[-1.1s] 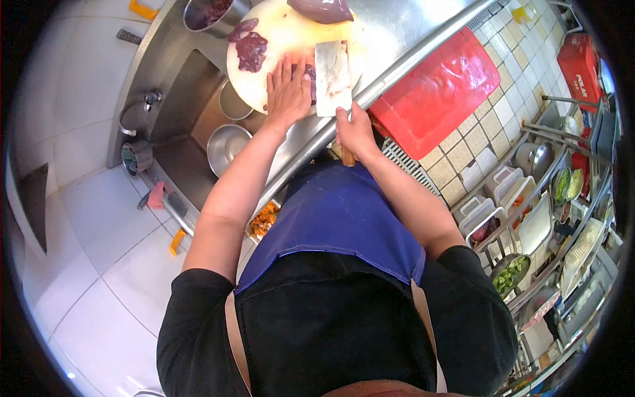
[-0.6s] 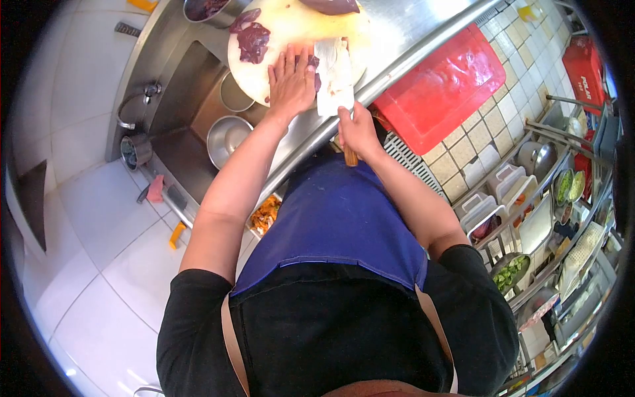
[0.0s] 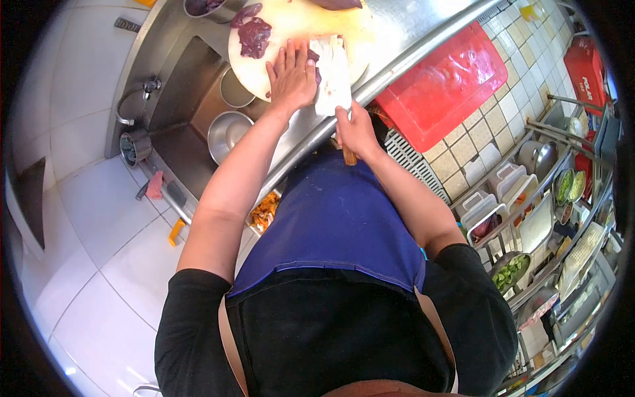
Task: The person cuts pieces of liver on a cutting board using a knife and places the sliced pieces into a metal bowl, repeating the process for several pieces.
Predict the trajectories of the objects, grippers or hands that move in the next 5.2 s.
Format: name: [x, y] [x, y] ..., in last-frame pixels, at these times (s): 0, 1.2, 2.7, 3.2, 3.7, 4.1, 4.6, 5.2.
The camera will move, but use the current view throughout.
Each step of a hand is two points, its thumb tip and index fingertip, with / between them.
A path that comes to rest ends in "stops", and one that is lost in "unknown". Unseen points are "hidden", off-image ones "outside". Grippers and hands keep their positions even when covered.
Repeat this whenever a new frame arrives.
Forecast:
steel cleaver with wooden handle: [333, 85] [326, 83] [303, 112] [377, 106] [373, 86] [374, 87] [374, 86] [391, 74]
thin dark red liver slice: hidden hidden hidden [304, 64] [294, 47] [256, 34] [252, 29] [252, 29]
right hand: [337, 105]/[335, 110] [322, 102]/[325, 110] [313, 122]/[320, 128] [406, 128]/[403, 126] [389, 106]/[390, 112] [390, 107]/[391, 112] [391, 105]/[390, 107] [405, 101]/[407, 106]

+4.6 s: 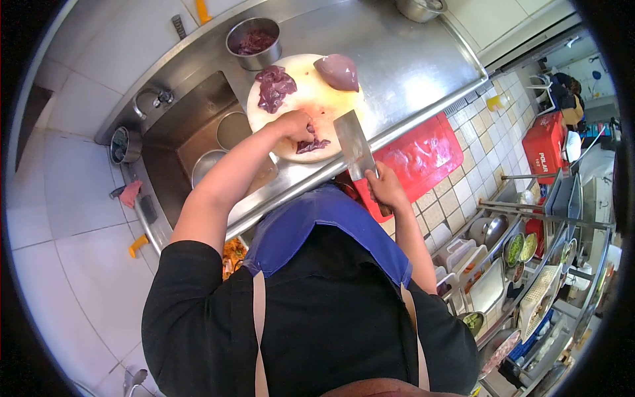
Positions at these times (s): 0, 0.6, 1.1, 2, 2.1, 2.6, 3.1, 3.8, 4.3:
steel cleaver with wooden handle: [357, 153] [372, 146] [339, 151] [335, 153] [332, 150] [324, 143] [315, 136] [312, 141] [321, 158]
flat dark red piece of liver: [312, 141] [323, 132] [322, 136] [319, 135] stops
left hand: [307, 137]/[304, 128] [320, 128]/[319, 129] [315, 140]/[316, 132] [308, 141]/[309, 133] [308, 141]/[309, 134] [305, 144]/[304, 134] [304, 144]/[305, 136] [301, 144]/[301, 138] [298, 150]/[301, 143]
right hand: [367, 169]/[366, 171] [378, 167]/[379, 171] [359, 171]/[361, 167] [357, 172]/[358, 168] [353, 171]/[354, 167] [348, 166]/[348, 159] [338, 153]/[337, 147] [335, 157]/[336, 153] [346, 176]/[347, 172]

